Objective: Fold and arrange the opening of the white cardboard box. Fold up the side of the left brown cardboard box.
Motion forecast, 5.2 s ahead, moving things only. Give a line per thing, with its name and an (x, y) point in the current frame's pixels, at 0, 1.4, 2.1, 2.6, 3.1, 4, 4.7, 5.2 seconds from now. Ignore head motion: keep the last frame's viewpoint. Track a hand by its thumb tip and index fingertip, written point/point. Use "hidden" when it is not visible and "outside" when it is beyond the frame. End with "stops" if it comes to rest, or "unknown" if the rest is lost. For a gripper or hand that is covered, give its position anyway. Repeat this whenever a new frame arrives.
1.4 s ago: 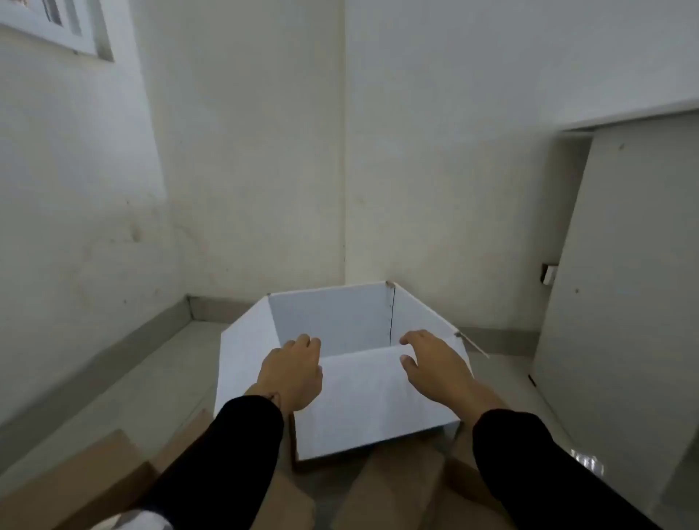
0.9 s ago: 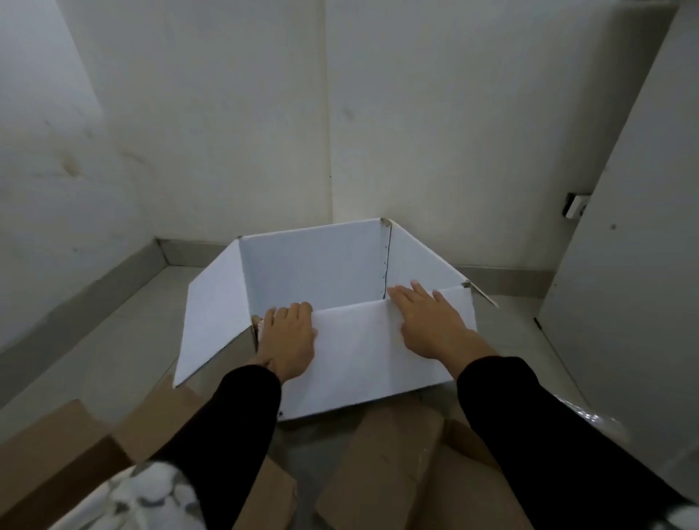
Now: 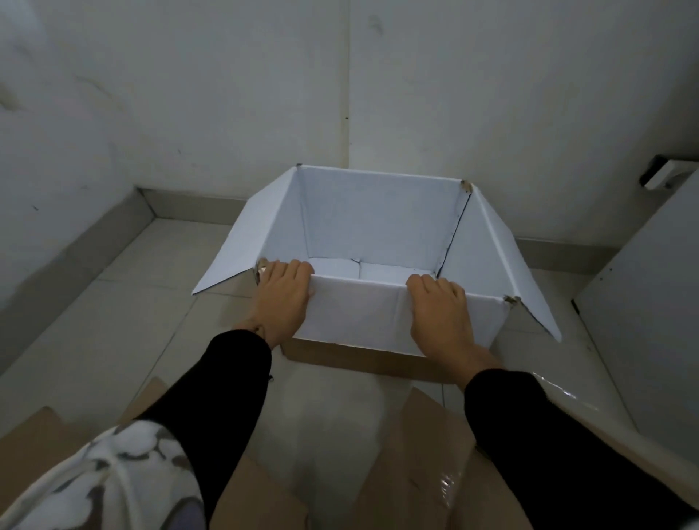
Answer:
large white cardboard box: (377, 275) (380, 320) stops
medium brown cardboard box: (66, 443) outside outside outside outside outside outside outside
small brown cardboard box with taped flaps: (470, 486) (470, 486) (470, 486) outside (515, 527) (512, 393) stops
left hand: (301, 289)/(302, 283) outside outside outside outside outside outside outside
right hand: (423, 308)/(409, 288) outside outside outside outside outside outside outside

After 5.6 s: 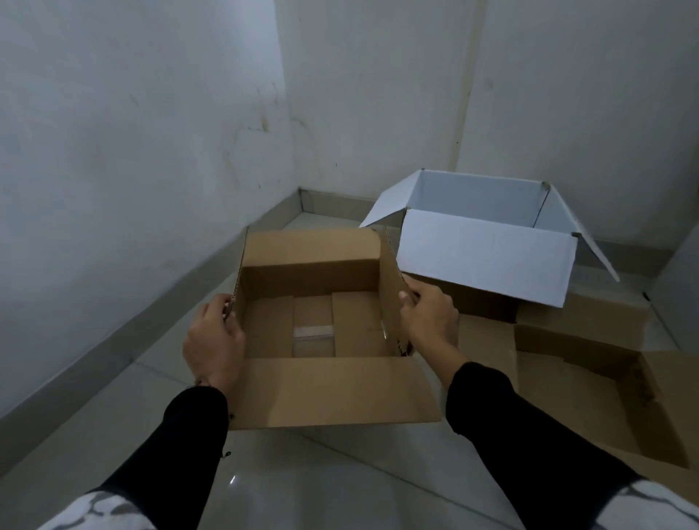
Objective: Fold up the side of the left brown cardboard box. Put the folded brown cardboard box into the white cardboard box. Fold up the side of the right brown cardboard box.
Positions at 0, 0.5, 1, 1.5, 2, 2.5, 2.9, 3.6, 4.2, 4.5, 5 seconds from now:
medium brown cardboard box: (317, 322) (377, 174) (482, 143) (486, 200) (484, 208) stops
small brown cardboard box with taped flaps: (584, 399) (584, 399) (584, 399) (584, 399) (584, 399) (584, 399) (584, 399) (465, 372) (393, 353) (352, 351) (345, 242)
left hand: (227, 312)/(227, 300) (302, 156)/(300, 145) (414, 129)/(414, 116) (424, 173)/(423, 172) (420, 202)/(420, 206) (437, 206)/(434, 211) (448, 297)/(444, 298) (381, 345)/(369, 335) (324, 330)/(322, 323) (280, 318)/(276, 310) (266, 215)/(262, 210)
right hand: (408, 288)/(410, 272) (479, 144)/(486, 134) (573, 126)/(581, 114) (569, 189)/(561, 187) (563, 216)/(565, 219) (543, 222)/(539, 222) (542, 301)/(535, 292) (514, 373)/(510, 363) (468, 338)/(465, 328) (420, 317)/(413, 312) (416, 211)/(416, 204)

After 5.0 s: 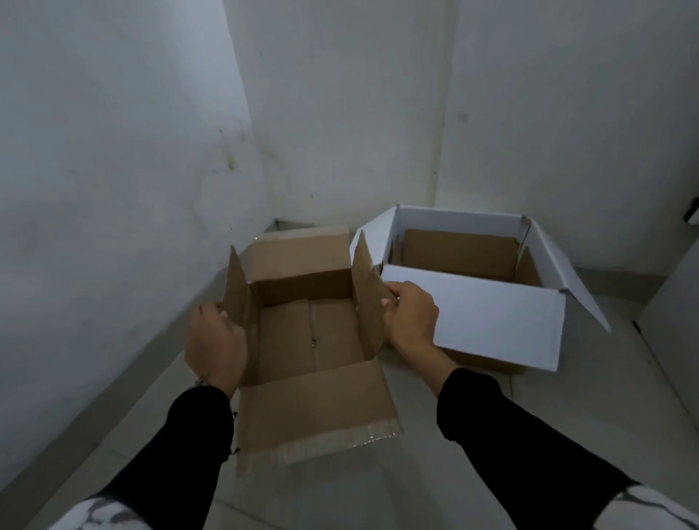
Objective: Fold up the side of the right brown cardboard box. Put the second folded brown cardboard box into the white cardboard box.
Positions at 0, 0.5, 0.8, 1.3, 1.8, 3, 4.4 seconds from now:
large white cardboard box: (472, 290) (472, 290) (472, 290) (472, 290) (472, 290) (472, 290) (591, 298)
medium brown cardboard box: (461, 257) (461, 257) (461, 257) (461, 257) (461, 257) (461, 257) (536, 226)
small brown cardboard box with taped flaps: (311, 337) (392, 191) (460, 194) (476, 244) (460, 266) (463, 273) (579, 269)
left hand: (218, 316)/(216, 306) (317, 162)/(316, 157) (388, 165)/(388, 163) (420, 232)/(420, 225) (405, 262)/(403, 258) (403, 267)/(405, 258) (506, 267)/(499, 246)
right hand: (388, 293)/(387, 282) (471, 164)/(469, 160) (534, 174)/(529, 170) (540, 254)/(535, 253) (513, 279)/(512, 280) (528, 292)/(528, 287) (639, 296)/(636, 312)

